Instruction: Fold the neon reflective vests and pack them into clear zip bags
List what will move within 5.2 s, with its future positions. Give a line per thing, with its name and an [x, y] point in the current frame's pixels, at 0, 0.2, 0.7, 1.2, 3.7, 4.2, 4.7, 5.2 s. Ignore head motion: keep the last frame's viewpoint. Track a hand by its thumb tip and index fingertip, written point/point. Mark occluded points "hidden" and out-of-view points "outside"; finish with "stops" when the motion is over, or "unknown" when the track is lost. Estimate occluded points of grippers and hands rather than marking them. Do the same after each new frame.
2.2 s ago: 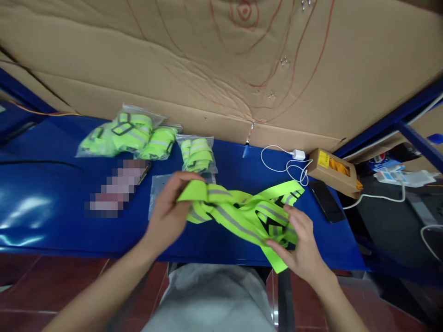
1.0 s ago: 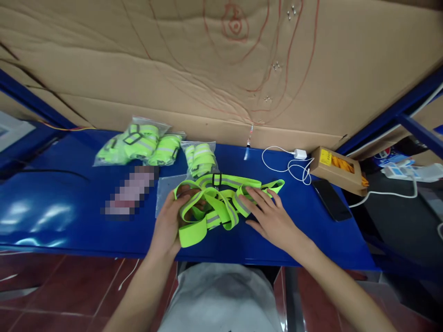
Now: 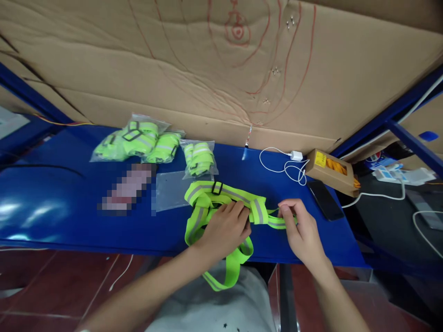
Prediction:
neon reflective strap vest: [228, 219] [229, 220] [227, 221] [220, 225] hidden [222, 203] [227, 211] [223, 210]
left hand: [245, 219]/[244, 217] [242, 224]/[247, 222] [241, 236]/[243, 231] [237, 235]/[237, 227] unknown
right hand: [284, 210]/[279, 209] [260, 230]/[252, 215] [252, 237]/[245, 215] [248, 238]/[255, 242] unknown

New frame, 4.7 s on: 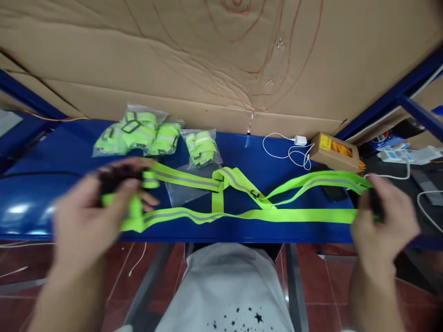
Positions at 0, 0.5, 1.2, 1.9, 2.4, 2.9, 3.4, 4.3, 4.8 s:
neon reflective strap vest: [237, 196] [231, 195] [231, 193] [250, 177] [245, 154] [242, 147] [238, 160] [238, 145] [238, 149]
left hand: [143, 183]/[144, 165] [233, 213]/[251, 193] [241, 214]/[257, 191] [247, 119]/[250, 122] [239, 118]/[242, 135] [254, 132]/[246, 114] [254, 135]/[249, 126] [248, 119]/[259, 135] [251, 124]/[260, 132]
right hand: [355, 197]/[366, 175] [270, 219]/[256, 190] [268, 213]/[257, 182] [273, 125]/[258, 94] [276, 135]/[254, 88] [249, 122]/[245, 102] [246, 140]/[236, 117] [262, 136]/[258, 95] [251, 129]/[246, 103]

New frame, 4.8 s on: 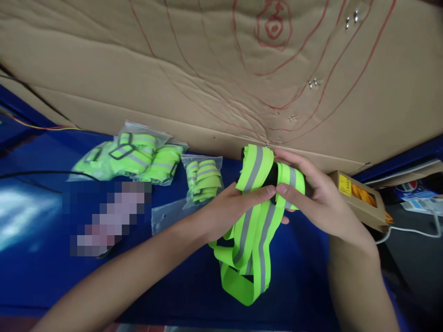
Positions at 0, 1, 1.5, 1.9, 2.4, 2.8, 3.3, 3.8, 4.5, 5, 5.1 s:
neon reflective strap vest: [258, 212] [266, 218] [262, 215] [264, 209] [265, 208] [264, 212] [244, 238] [242, 244] [242, 246] [246, 250] [246, 250]
left hand: [281, 185]/[286, 186] [288, 206]/[294, 202] [256, 181]/[288, 193] [264, 211]/[282, 196] [265, 216]/[278, 199] [261, 214]/[267, 202] [241, 239]/[250, 223] [244, 248]/[255, 221] [244, 251]/[258, 220] [250, 262]/[261, 219] [250, 261]/[262, 219]
right hand: [277, 187]/[273, 152] [281, 191]/[276, 170] [287, 193]/[270, 179] [293, 191]/[291, 154] [278, 195]/[272, 165] [269, 201]/[261, 172] [257, 230]/[251, 201] [258, 232]/[252, 209] [258, 229]/[259, 203] [259, 233]/[255, 207] [258, 233]/[254, 207]

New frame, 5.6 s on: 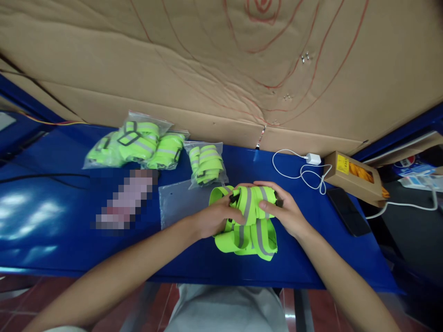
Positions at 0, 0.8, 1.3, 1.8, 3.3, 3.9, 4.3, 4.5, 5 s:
neon reflective strap vest: [246, 219] [246, 221] [248, 221] [248, 221] [251, 228] [253, 235] [265, 240] [259, 250] [249, 234]
left hand: [248, 224]/[259, 196] [246, 226]/[255, 193] [247, 228]/[257, 194] [248, 228]/[257, 197] [251, 238]/[263, 206] [253, 243]/[266, 201] [283, 267]/[283, 237] [267, 260]/[275, 226] [253, 231]/[256, 182]
right hand: [256, 203]/[254, 185] [257, 207]/[254, 188] [258, 207]/[253, 190] [256, 206]/[253, 191] [261, 213]/[258, 194] [262, 232]/[256, 201] [270, 217]/[279, 190] [264, 231]/[270, 217] [258, 245]/[255, 213]

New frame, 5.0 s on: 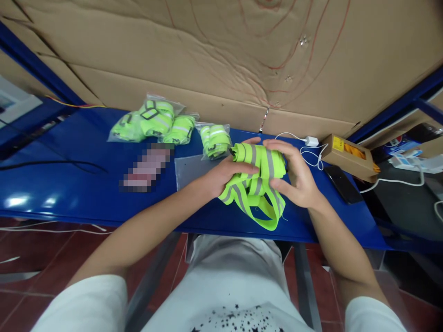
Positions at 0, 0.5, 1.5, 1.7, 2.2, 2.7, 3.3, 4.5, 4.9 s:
neon reflective strap vest: [258, 177] [263, 185] [286, 147] [284, 153] [300, 143] [295, 163] [286, 152] stops
left hand: [261, 172]/[262, 144] [269, 190]/[270, 152] [254, 165]/[260, 144] [240, 161]/[259, 145] [264, 190]/[283, 180] [260, 172]/[264, 159] [237, 160]/[242, 153] [249, 158]/[246, 151] [252, 163]/[250, 160]
right hand: [266, 180]/[264, 150] [260, 179]/[259, 154] [285, 139]/[298, 121] [294, 139]/[302, 131] [304, 138]/[311, 130] [321, 147]/[301, 148] [312, 136]/[298, 136] [307, 144]/[297, 144] [307, 144]/[294, 142]

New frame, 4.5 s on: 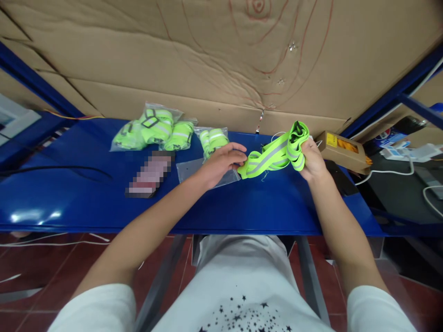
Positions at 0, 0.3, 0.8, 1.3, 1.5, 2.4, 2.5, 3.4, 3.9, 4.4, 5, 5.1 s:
neon reflective strap vest: [282, 150] [283, 151] [283, 151] [300, 150] [291, 160] [262, 188] [259, 184] [259, 174] [252, 170] [257, 164] [267, 149] [264, 153]
empty clear zip bag: [199, 172] [199, 172] [199, 172] [199, 172] [199, 172] [199, 172] [199, 172] [199, 172] [199, 172] [199, 172] [199, 196] [198, 201]
left hand: [249, 158]/[245, 151] [252, 162]/[250, 159] [245, 166]/[244, 164] [237, 173]/[238, 155] [244, 177]/[247, 166] [263, 180]/[273, 171] [260, 170]/[267, 168] [258, 183]/[262, 157] [258, 161]/[261, 162] [265, 183]/[261, 150] [221, 222]/[221, 201] [220, 225]/[218, 196]

